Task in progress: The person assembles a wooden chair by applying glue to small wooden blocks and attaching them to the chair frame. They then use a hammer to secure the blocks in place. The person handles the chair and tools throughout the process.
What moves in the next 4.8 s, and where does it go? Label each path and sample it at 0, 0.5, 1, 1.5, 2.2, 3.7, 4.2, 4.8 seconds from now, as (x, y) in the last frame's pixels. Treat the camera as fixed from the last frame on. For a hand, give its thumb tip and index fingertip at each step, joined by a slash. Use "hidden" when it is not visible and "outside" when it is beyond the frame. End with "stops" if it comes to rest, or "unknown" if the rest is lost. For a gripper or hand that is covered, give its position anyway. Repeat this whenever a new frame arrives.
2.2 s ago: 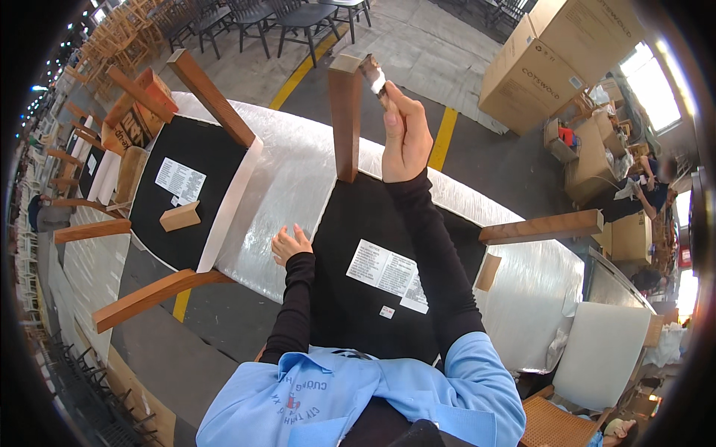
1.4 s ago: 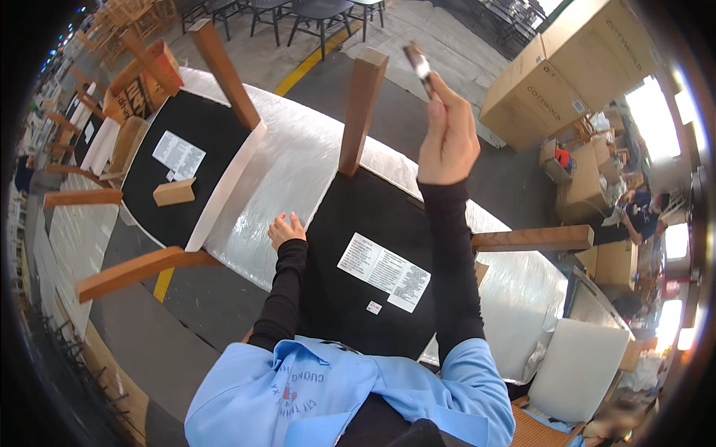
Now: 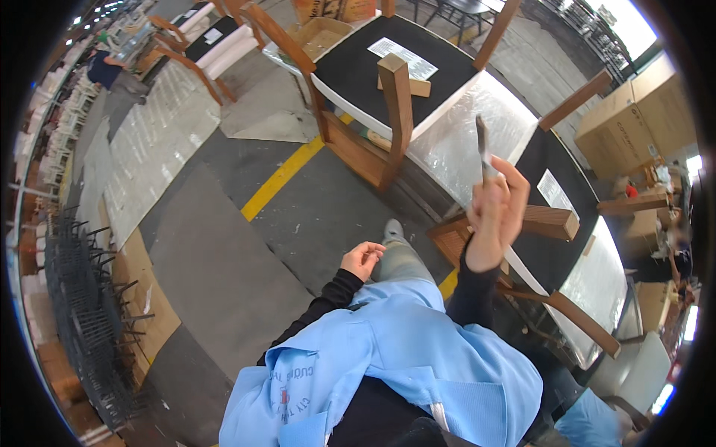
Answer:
scraper knife with wooden handle: (487, 165) (449, 106) (458, 102) (430, 82) (439, 108) (374, 103) (370, 123) (384, 135)
left hand: (374, 256)/(381, 250) (392, 129)/(375, 90) (421, 120)/(427, 97) (409, 125)/(419, 106) (408, 122)/(413, 106) (402, 125)/(415, 110) (394, 125)/(415, 111) (392, 126)/(414, 111)
right hand: (494, 186)/(494, 161) (441, 116)/(456, 107) (452, 106)/(467, 101) (430, 90)/(442, 78) (435, 113)/(452, 106) (359, 116)/(390, 93) (349, 117)/(370, 120) (365, 121)/(386, 136)

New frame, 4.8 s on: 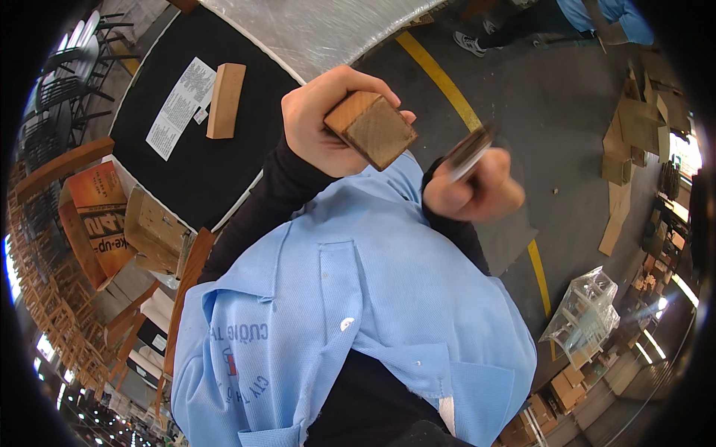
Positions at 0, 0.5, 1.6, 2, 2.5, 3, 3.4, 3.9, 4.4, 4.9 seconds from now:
scraper knife with wooden handle: (464, 162) (563, 140) (163, 305) (146, 300) (165, 340) (169, 376) (143, 376) (181, 391) (171, 386) (127, 362)
left hand: (403, 135)/(389, 98) (340, 281)/(104, 59) (175, 300)/(159, 306) (169, 307)/(168, 309) (176, 302)/(170, 309) (173, 304)/(168, 312) (178, 303)/(168, 313) (199, 301)/(169, 308) (181, 299)/(170, 310) (196, 259)/(188, 270)
right hand: (424, 186)/(462, 158) (564, 173)/(540, 121) (178, 304)/(161, 307) (163, 301)/(139, 304) (168, 344)/(152, 338) (170, 382)/(155, 375) (135, 385)/(132, 385) (183, 398)/(166, 399) (182, 393)/(160, 396) (127, 352)/(117, 359)

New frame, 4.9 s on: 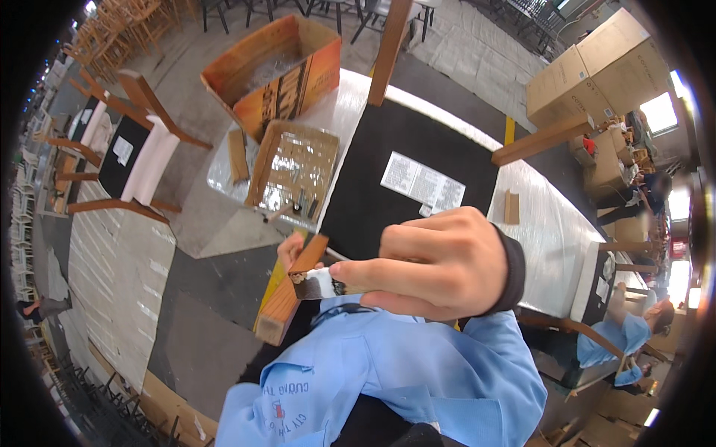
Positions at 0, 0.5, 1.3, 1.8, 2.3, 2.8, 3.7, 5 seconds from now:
scraper knife with wooden handle: (338, 282) (470, 167) (592, 155) (594, 163) (601, 144) (605, 144) stops
left hand: (329, 255)/(305, 241) (417, 252)/(410, 237) (422, 256)/(443, 219) (425, 255)/(445, 219) stops
right hand: (371, 293)/(349, 271) (485, 184)/(478, 152) (587, 159)/(596, 161) (590, 167)/(595, 166) (603, 152)/(608, 142) stops

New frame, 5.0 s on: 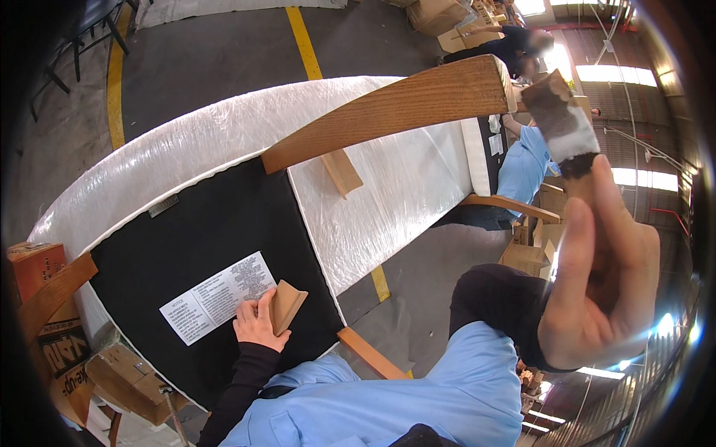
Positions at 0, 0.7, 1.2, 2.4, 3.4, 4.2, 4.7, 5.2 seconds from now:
scraper knife with wooden handle: (577, 165) (565, 172) (635, 108) (525, 139) (578, 160) (544, 185) (577, 132) (595, 129)
right hand: (572, 210)/(584, 161) (565, 219)/(581, 164) (580, 135)/(625, 112) (492, 164)/(487, 126) (511, 157)/(505, 116) (450, 186)/(482, 159) (555, 146)/(559, 124) (569, 131)/(569, 113)

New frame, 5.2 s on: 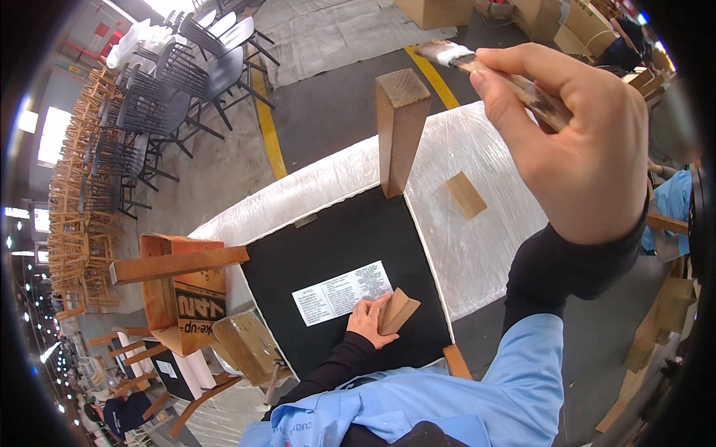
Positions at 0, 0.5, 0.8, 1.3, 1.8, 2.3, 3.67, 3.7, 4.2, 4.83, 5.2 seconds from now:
scraper knife with wooden handle: (468, 60) (426, 71) (276, 291) (213, 335) (227, 327) stops
folded tan sandpaper: (397, 312) (397, 312) (397, 312) (397, 312) (397, 312) (397, 312) (397, 312) (397, 312) (387, 322) (379, 297) (376, 290)
brown sandpaper sheet: hidden hidden hidden hidden hidden hidden (365, 296) (362, 296) (307, 275) (225, 312) (334, 294)
left hand: (396, 337)/(388, 296) (399, 338)/(388, 297) (318, 320)/(344, 262) (218, 320)/(217, 314) (235, 318)/(236, 320) (237, 314)/(235, 322) (343, 298)/(343, 277) (337, 297)/(337, 278) (288, 292)/(288, 282) (230, 328)/(231, 319) (302, 292)/(310, 286)
right hand: (482, 79)/(486, 61) (469, 130)/(475, 81) (334, 294)/(346, 286) (345, 325)/(345, 308) (375, 333)/(379, 315) (374, 334)/(373, 315) (394, 299)/(375, 298) (394, 299)/(374, 298) (398, 321)/(385, 316) (389, 313)/(377, 292) (338, 325)/(329, 264)

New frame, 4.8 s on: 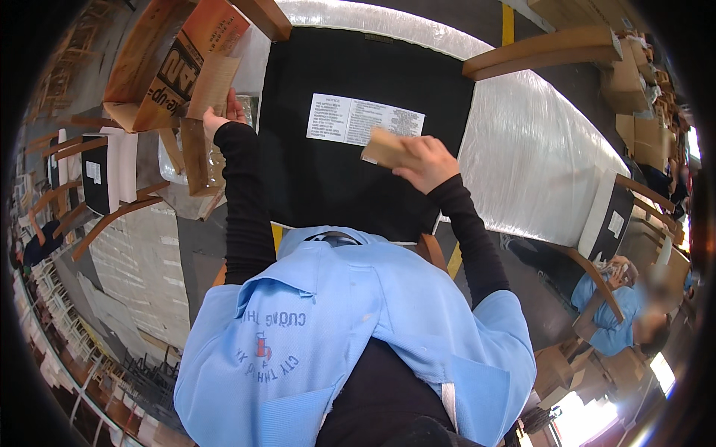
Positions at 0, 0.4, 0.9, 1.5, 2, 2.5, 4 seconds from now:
folded tan sandpaper: (390, 151) (398, 141) (409, 126) stops
brown sandpaper sheet: (214, 87) (395, 106) (512, 65) (598, 28) (499, 79) (588, 103) (622, 74)
left hand: (209, 107)/(213, 99) (357, 87)/(368, 87) (387, 93)/(391, 84) (369, 82)/(372, 71) (438, 115)/(447, 107) (512, 79)/(513, 38) (378, 49)/(387, 40)
right hand: (401, 168)/(405, 141) (381, 139)/(419, 76) (495, 51)/(527, 64) (555, 2)/(577, 24) (475, 65)/(497, 72) (565, 89)/(588, 106) (531, 39)/(551, 22)

